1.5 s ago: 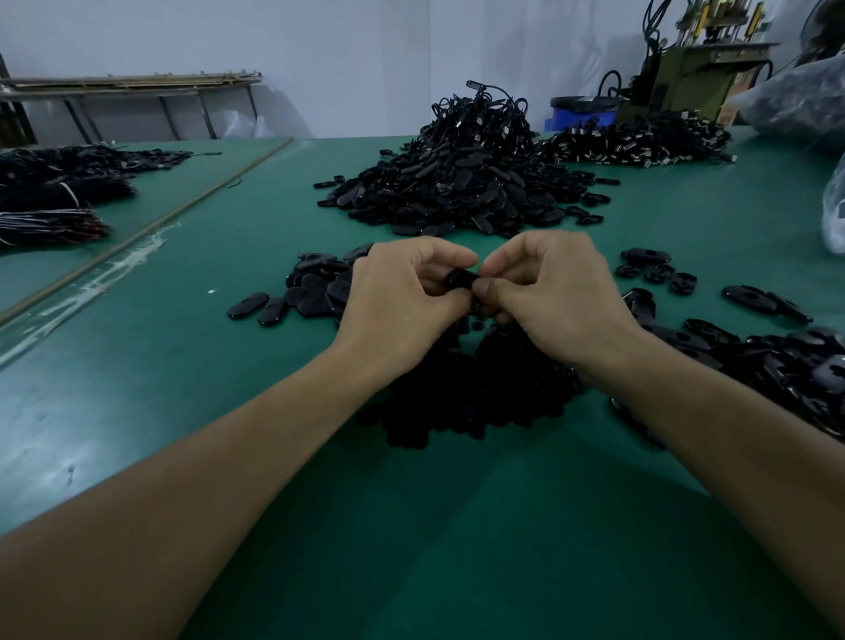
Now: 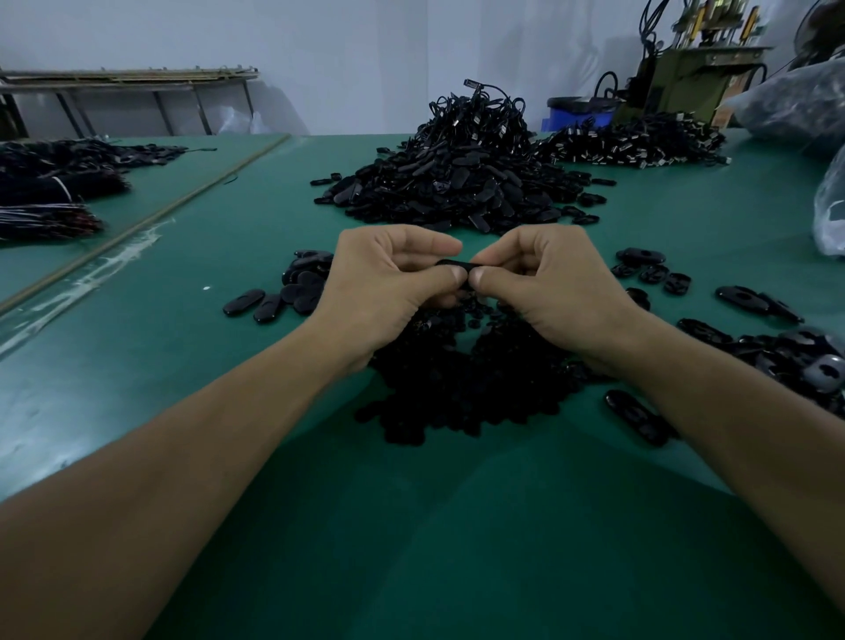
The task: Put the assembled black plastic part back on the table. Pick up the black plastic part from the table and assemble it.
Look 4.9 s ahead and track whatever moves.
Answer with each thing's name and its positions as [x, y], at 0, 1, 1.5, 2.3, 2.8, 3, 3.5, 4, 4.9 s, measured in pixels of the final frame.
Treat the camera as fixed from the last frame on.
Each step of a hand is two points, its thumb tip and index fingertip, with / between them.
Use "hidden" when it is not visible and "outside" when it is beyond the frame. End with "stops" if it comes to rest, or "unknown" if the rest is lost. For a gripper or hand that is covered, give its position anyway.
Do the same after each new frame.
black oval plastic part: hidden [503, 287] [475, 267] [456, 244] [446, 250] [443, 248] [436, 255] [454, 262] [467, 275]
left hand: [459, 280]/[457, 255] [379, 252]/[383, 243] [454, 260]/[453, 258] [466, 259]/[453, 219] [447, 260]/[439, 218] [442, 261]/[441, 236] [431, 267]/[428, 245] [440, 273]/[446, 258] [461, 285]/[470, 267]
right hand: [469, 271]/[474, 272] [509, 279]/[517, 283] [466, 278]/[477, 258] [470, 266]/[476, 263] [465, 313]/[472, 317] [469, 301]/[479, 310] [472, 278]/[454, 265] [470, 276]/[456, 273] [474, 275]/[468, 271]

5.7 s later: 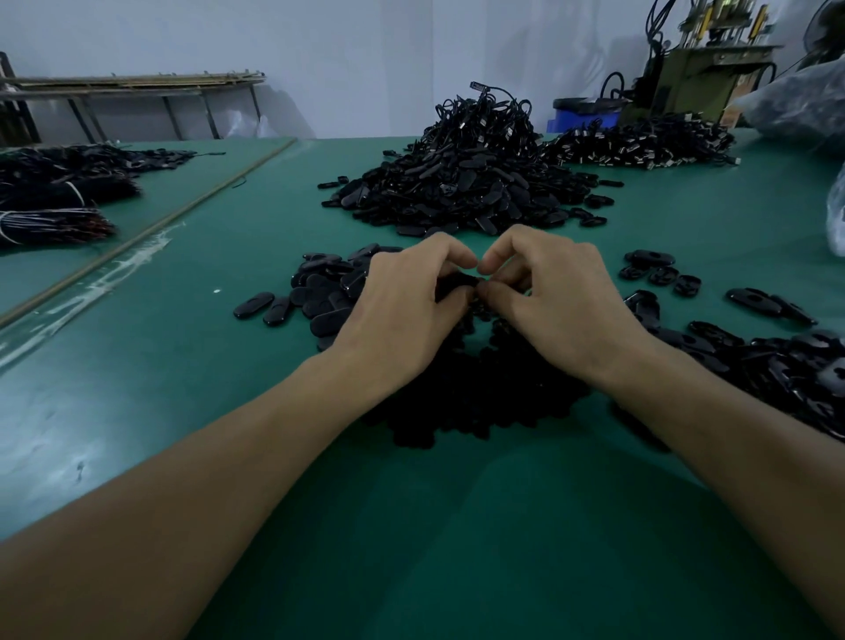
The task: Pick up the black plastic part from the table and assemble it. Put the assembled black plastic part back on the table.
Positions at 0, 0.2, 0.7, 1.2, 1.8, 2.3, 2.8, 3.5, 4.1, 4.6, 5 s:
black oval plastic part: [461, 281] [466, 277] [470, 276] [470, 277] [371, 243] hidden hidden hidden hidden hidden hidden
black oval plastic part: hidden hidden hidden hidden hidden hidden [513, 281] [483, 262] [480, 266] [462, 260] [452, 260]
left hand: [465, 290]/[472, 262] [475, 287]/[476, 270] [473, 291]/[476, 267] [471, 288]/[472, 276] [381, 234]/[381, 215] [365, 248]/[365, 243] [498, 277]/[494, 266] [471, 259]/[470, 228] [475, 265]/[469, 251] [444, 253]/[444, 255] [436, 263]/[442, 249]
right hand: [478, 285]/[480, 274] [484, 285]/[475, 274] [486, 281]/[486, 278] [484, 279]/[485, 282] [526, 290]/[540, 312] [529, 304]/[535, 312] [501, 257]/[495, 254] [493, 247]/[472, 271] [491, 270]/[490, 263] [455, 333]/[462, 325] [468, 313]/[470, 326]

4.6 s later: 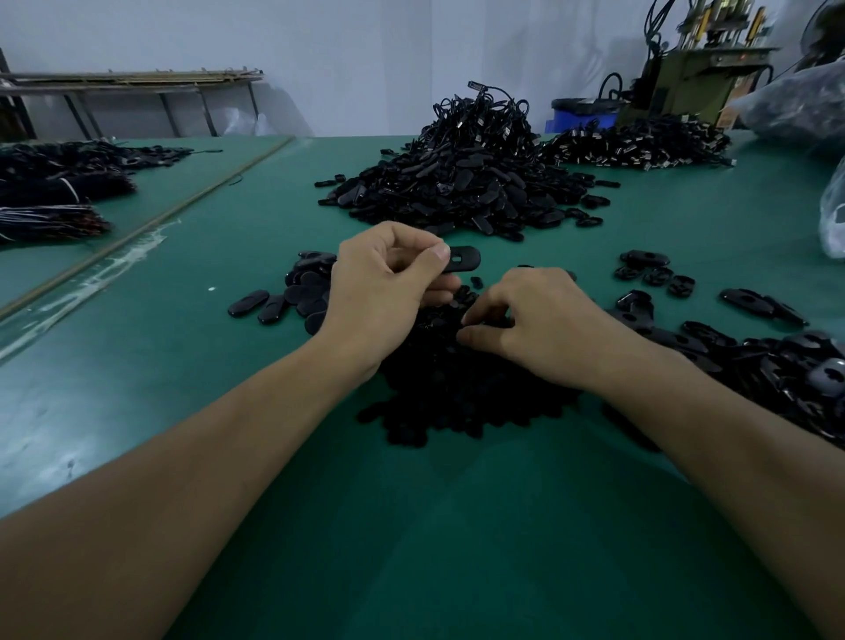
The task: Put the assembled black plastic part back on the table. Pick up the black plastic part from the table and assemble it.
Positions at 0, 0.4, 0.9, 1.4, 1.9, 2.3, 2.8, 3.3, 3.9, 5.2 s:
black oval plastic part: [457, 259] [447, 259] [445, 267] [448, 273] [467, 271] [466, 272] [459, 278] [463, 272] [470, 272] hidden
left hand: [440, 252]/[439, 253] [431, 262]/[437, 247] [433, 268]/[437, 257] [435, 273]/[441, 262] [463, 278]/[466, 266] [468, 282]/[470, 266] [476, 288]/[474, 268] [466, 284]/[466, 266] [470, 285]/[471, 266] [363, 245]/[367, 251]
right hand: [450, 332]/[457, 324] [463, 312]/[465, 325] [484, 283]/[465, 269] [485, 280]/[484, 279] [479, 267]/[481, 267] [482, 272]/[476, 270] [484, 275]/[465, 271] [475, 281]/[473, 268] [482, 274]/[481, 273] [513, 288]/[537, 291]

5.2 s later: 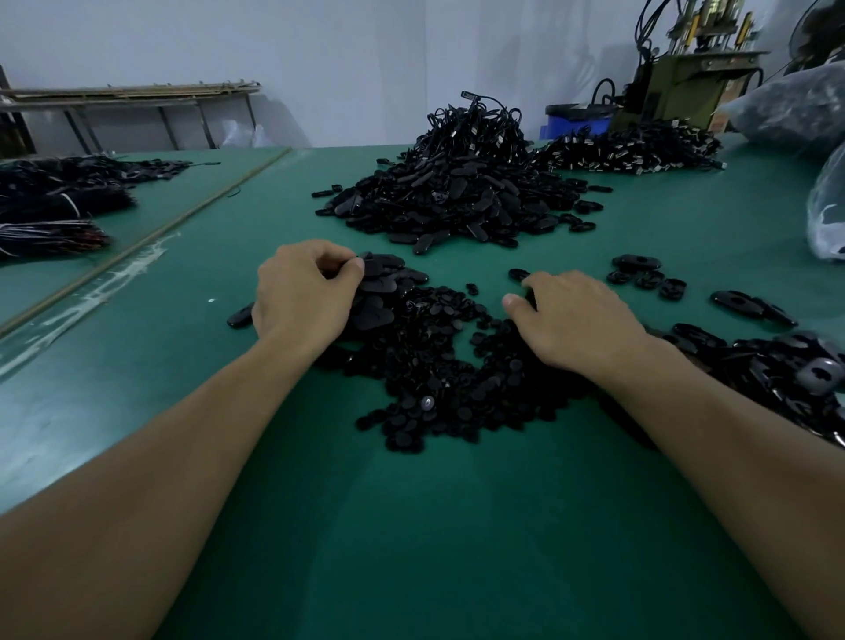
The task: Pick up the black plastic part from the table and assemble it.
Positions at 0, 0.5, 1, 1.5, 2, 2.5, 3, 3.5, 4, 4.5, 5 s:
black oval plastic part: hidden [529, 286] [527, 265] [470, 279] [471, 279] [465, 272] [442, 270] [441, 271] [442, 273] [454, 274] [462, 280]
left hand: [359, 255]/[364, 261] [367, 255]/[371, 264] [457, 256]/[453, 269] [463, 287]/[458, 280] [449, 268]/[460, 267] [455, 278]/[458, 259] [428, 269]/[429, 259] [426, 271]/[429, 258] [428, 273]/[431, 260] [440, 275]/[440, 264] [458, 287]/[460, 271]
right hand: [508, 294]/[532, 297] [522, 293]/[500, 286] [487, 267]/[496, 247] [470, 248]/[474, 266] [476, 279]/[477, 255] [479, 263]/[476, 257] [457, 335]/[471, 342] [482, 276]/[486, 294] [474, 292]/[463, 291] [481, 285]/[482, 272] [481, 275]/[472, 277]

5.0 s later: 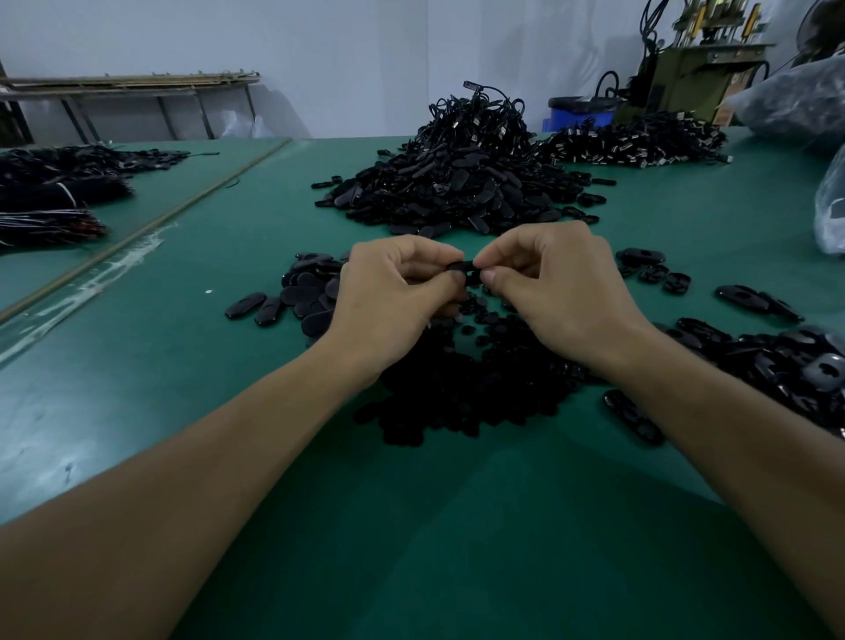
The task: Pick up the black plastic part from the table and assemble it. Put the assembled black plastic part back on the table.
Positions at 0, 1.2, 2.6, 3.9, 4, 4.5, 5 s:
black oval plastic part: hidden hidden hidden [539, 284] [539, 279] [478, 269] [467, 271]
left hand: [459, 279]/[462, 262] [467, 303]/[477, 278] [461, 284]/[464, 269] [369, 253]/[376, 257] [371, 256]/[375, 255] [468, 246]/[472, 265] [444, 271]/[458, 262]
right hand: [483, 267]/[474, 268] [479, 285]/[497, 272] [475, 280]/[477, 274] [521, 294]/[526, 278] [529, 288]/[522, 264] [462, 277]/[470, 263] [480, 263]/[471, 253]

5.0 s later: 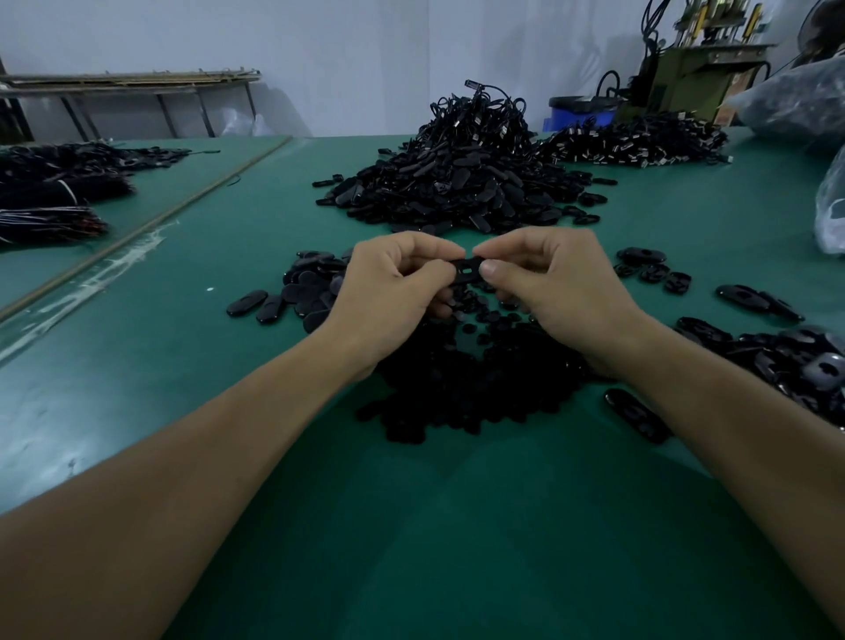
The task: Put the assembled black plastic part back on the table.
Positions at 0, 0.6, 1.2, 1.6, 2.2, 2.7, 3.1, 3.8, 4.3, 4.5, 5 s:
black oval plastic part: [469, 269] [447, 253] [446, 260] [444, 259] [462, 264] [467, 265] [456, 269] [463, 263] [462, 263] [466, 265] [475, 261]
left hand: [445, 270]/[460, 260] [431, 258]/[434, 237] [433, 259]/[434, 247] [430, 260]/[429, 250] [458, 267]/[457, 256] [467, 273]/[464, 259] [460, 278]/[462, 259] [469, 277]/[471, 255] [464, 269]/[459, 249] [466, 275]/[463, 254] [473, 278]/[470, 259]
right hand: [481, 261]/[473, 251] [476, 314]/[481, 319] [480, 269]/[480, 266] [483, 265]/[481, 262] [476, 265]/[477, 257] [481, 265]/[478, 262] [469, 272]/[461, 264] [474, 269]/[475, 263] [476, 267]/[472, 248] [476, 272]/[478, 264] [485, 269]/[490, 264]

